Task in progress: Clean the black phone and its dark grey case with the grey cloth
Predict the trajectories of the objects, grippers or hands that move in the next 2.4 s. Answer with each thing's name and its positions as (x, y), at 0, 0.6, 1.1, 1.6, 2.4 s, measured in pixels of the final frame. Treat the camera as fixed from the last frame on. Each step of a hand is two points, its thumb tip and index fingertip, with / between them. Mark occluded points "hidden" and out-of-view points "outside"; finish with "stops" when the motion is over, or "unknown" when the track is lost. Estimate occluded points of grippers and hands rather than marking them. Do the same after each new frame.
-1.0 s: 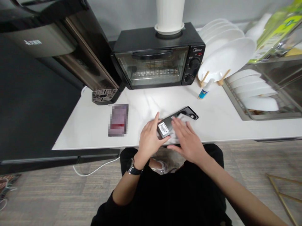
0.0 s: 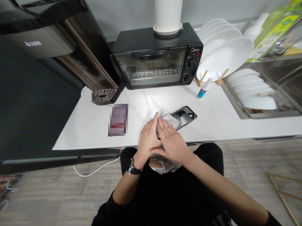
right hand: (152, 149)/(157, 123) (156, 152)/(158, 126) (148, 157)/(154, 128) (154, 153)/(157, 125) (170, 142)/(165, 127)

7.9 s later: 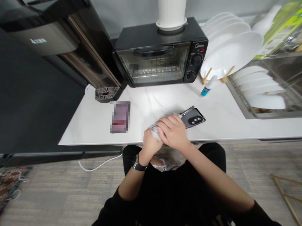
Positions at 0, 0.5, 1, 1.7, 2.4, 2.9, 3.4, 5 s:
grey cloth: (156, 131) (152, 134) (153, 134) (183, 113) (153, 133) (152, 135) (154, 132) (168, 115)
black phone: (183, 114) (182, 114) (181, 115) (174, 120) (180, 114) hidden hidden (177, 116)
right hand: (158, 128)/(157, 127) (154, 134)/(151, 128) (154, 133)/(151, 128) (183, 109)/(180, 113) (158, 130)/(156, 124) (157, 131)/(155, 127) (157, 128)/(158, 125) (168, 117)/(169, 112)

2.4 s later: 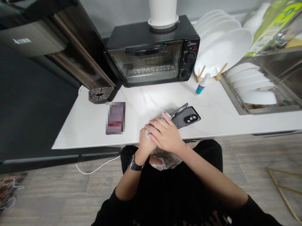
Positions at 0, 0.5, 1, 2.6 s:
grey cloth: (149, 133) (148, 134) (150, 131) (163, 114)
right hand: (153, 129)/(152, 124) (152, 130)/(150, 126) (153, 127)/(154, 125) (163, 116)/(163, 111)

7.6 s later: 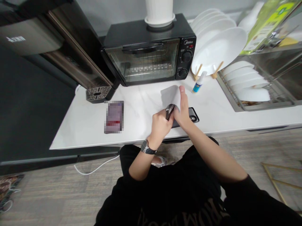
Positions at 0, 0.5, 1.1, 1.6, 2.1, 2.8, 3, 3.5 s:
grey cloth: hidden (165, 106) (165, 110) (189, 103) (181, 108) (169, 117) (163, 123) (160, 126)
black phone: (170, 110) (172, 112) (172, 108) (175, 115) (172, 118) (184, 107) (188, 105) (185, 108)
left hand: (171, 112)/(171, 117) (171, 113)/(172, 114) (171, 112)/(171, 110) (171, 120)/(170, 118) (169, 123)/(170, 120) (168, 124)/(169, 124) (167, 125)/(167, 128) (168, 125)/(166, 130)

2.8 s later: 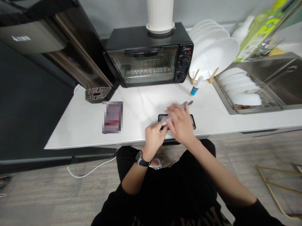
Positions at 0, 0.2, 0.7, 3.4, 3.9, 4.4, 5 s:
grey cloth: (167, 118) (161, 124) (159, 127) (173, 115) (167, 117) (176, 114) (162, 125)
black phone: (182, 109) (186, 107) (182, 110) (168, 121) (184, 106) (165, 115) hidden
left hand: (166, 125)/(167, 126) (165, 127)/(165, 129) (166, 126)/(164, 132) (167, 124)/(167, 124) (164, 124)/(166, 125) (168, 118)/(166, 114) (171, 122)/(171, 123)
right hand: (166, 122)/(164, 114) (161, 128)/(162, 115) (156, 139)/(156, 120) (166, 124)/(170, 106) (166, 125)/(161, 114) (175, 116)/(169, 110) (166, 126)/(157, 117)

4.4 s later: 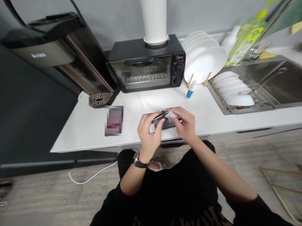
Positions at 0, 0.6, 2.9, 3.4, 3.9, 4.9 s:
grey cloth: (171, 116) (158, 125) hidden (162, 114) (156, 124) (167, 127)
black phone: (161, 116) hidden hidden (164, 123) hidden hidden
left hand: (163, 119)/(161, 115) (168, 123)/(168, 125) unknown
right hand: (170, 117)/(164, 112) (161, 126)/(154, 118) (150, 118)/(153, 119) (169, 102)/(162, 104) (161, 113)/(160, 115) (165, 119)/(171, 117)

